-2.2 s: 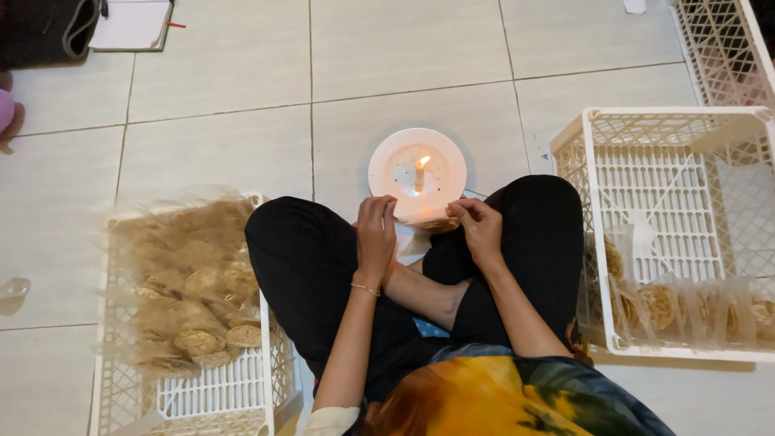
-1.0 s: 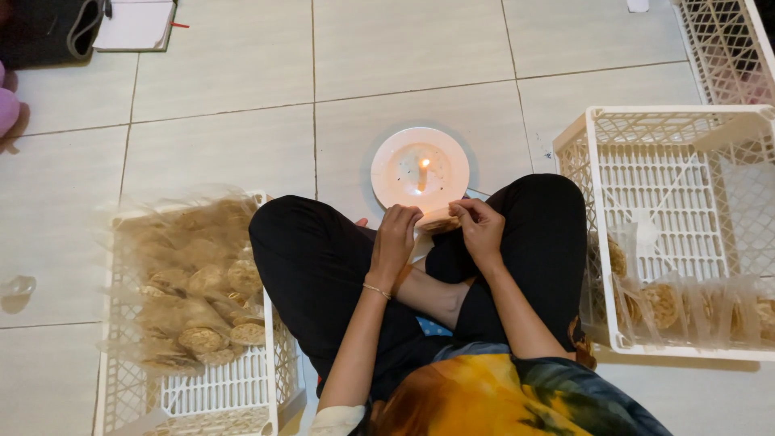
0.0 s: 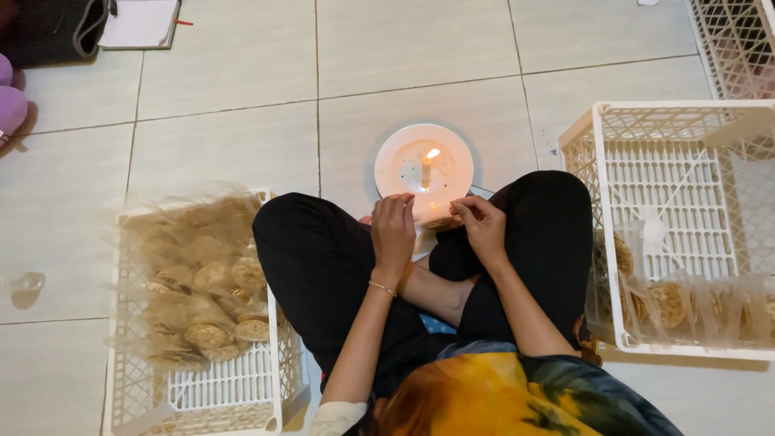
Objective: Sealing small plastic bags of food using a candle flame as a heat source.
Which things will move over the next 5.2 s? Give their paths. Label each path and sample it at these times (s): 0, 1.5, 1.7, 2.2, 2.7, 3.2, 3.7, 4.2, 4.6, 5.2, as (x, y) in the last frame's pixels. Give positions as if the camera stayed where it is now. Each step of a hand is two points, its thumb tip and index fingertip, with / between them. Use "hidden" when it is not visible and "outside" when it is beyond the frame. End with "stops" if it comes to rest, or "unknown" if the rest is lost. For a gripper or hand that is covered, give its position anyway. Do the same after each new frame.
left hand: (414, 198)/(415, 197) (435, 204)/(436, 214) (433, 206)/(436, 213) (430, 210)/(429, 221) (432, 209)/(432, 207) (434, 214)/(433, 213) (429, 209)/(427, 212) (431, 210)/(428, 211) (427, 212)/(429, 211) (424, 207)/(425, 209)
right hand: (451, 203)/(449, 202) (443, 213)/(450, 184) (442, 213)/(447, 188) (434, 218)/(434, 208) (435, 216)/(436, 214) (439, 210)/(441, 206) (451, 195)/(439, 196) (436, 207)/(438, 201) (438, 206)/(440, 200) (450, 195)/(442, 192)

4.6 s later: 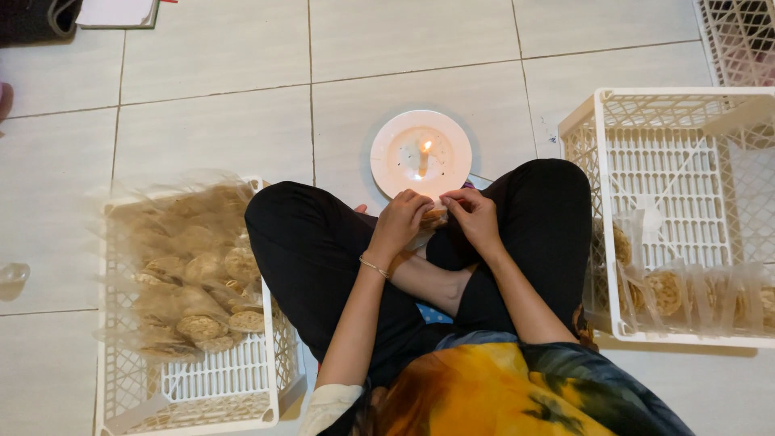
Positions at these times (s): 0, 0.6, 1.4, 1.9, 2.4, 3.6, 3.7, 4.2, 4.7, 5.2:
left hand: (429, 207)/(431, 206) (426, 202)/(426, 204) (429, 199)/(428, 202) (431, 202)/(432, 201) (428, 199)/(430, 199) (415, 188)/(413, 188) (413, 188)/(413, 188) (413, 188)/(412, 188) (412, 188)/(411, 186) (424, 191)/(423, 185)
right hand: (440, 201)/(442, 195) (452, 190)/(444, 187) (438, 200)/(439, 190) (441, 196)/(441, 194) (447, 190)/(447, 192) (461, 181)/(458, 180) (460, 181)/(459, 178) (460, 181)/(459, 179) (459, 180)/(457, 179) (447, 188)/(448, 187)

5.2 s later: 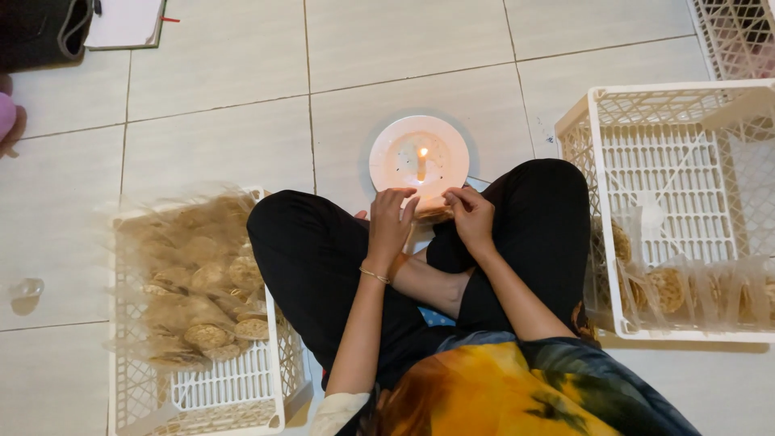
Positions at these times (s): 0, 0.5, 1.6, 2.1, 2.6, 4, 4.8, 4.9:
left hand: (419, 198)/(418, 191) (425, 212)/(428, 215) (424, 209)/(420, 216) (422, 206)/(420, 212) (423, 207)/(427, 213) (410, 199)/(411, 202) (432, 208)/(432, 202) (430, 208)/(429, 206)
right hand: (443, 193)/(443, 193) (430, 205)/(429, 207) (448, 194)/(447, 199) (456, 190)/(456, 193) (460, 188)/(461, 191) (460, 185)/(461, 184) (435, 202)/(433, 205) (435, 203)/(433, 206)

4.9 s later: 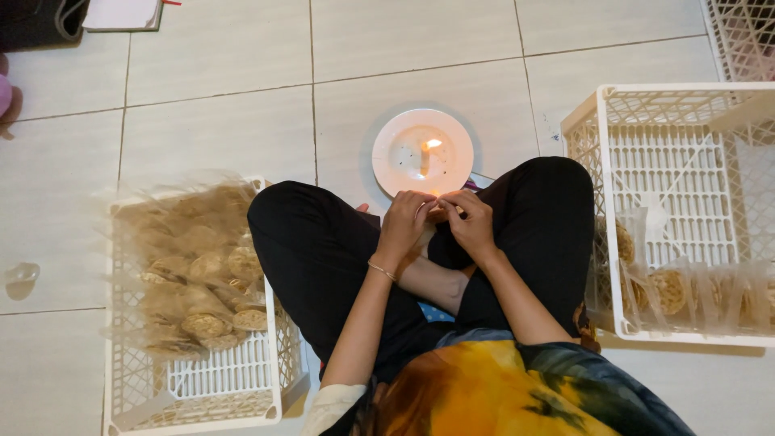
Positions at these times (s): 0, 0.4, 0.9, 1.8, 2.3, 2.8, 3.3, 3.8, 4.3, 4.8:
small clear plastic bag of round crackers: (437, 213) (438, 214) (442, 207) (444, 203) (447, 200) (443, 201) (436, 203) (434, 202) (428, 202) (427, 202)
left hand: (434, 203)/(433, 201) (432, 204)/(428, 207) (427, 198)/(424, 203) (415, 191)/(415, 197) (430, 196)/(424, 188) (419, 190)/(422, 192) (415, 193)/(420, 195) (412, 191)/(417, 194) (406, 189)/(411, 190) (404, 186)/(410, 189)
right hand: (439, 198)/(437, 202) (442, 195)/(440, 202) (462, 186)/(458, 191) (468, 183)/(465, 183) (474, 181)/(471, 180) (474, 182)/(473, 179) (473, 185)/(471, 183) (463, 189)/(464, 179) (457, 189)/(457, 183) (454, 189)/(453, 185)

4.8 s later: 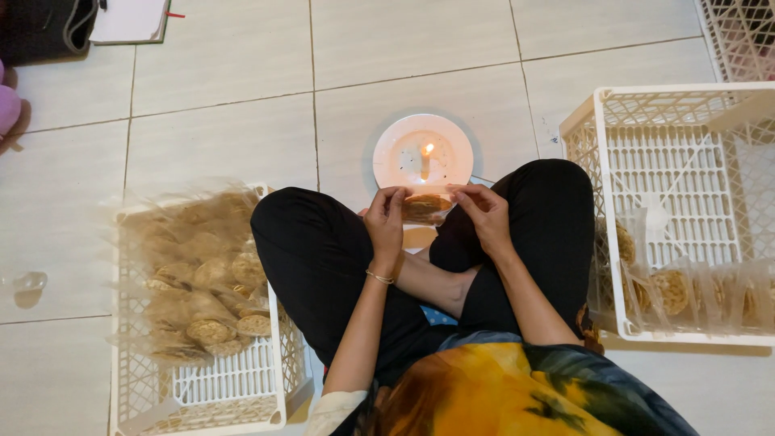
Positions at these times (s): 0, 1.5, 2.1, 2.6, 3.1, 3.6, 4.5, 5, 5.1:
small clear plastic bag of round crackers: (425, 205) (421, 206) (421, 196) (419, 195) (420, 195) (420, 195) (413, 187) stops
left hand: (402, 189)/(408, 191) (388, 175)/(391, 178) (388, 173)/(388, 178) (390, 173)/(390, 177) (392, 172)/(392, 177) (390, 174)/(391, 179) (379, 164)/(381, 170) stops
right hand: (451, 192)/(451, 187) (438, 162)/(437, 166) (437, 158)/(435, 162) (438, 159)/(437, 158) (440, 158)/(439, 155) (437, 160)/(435, 156) (430, 152)/(430, 155) stops

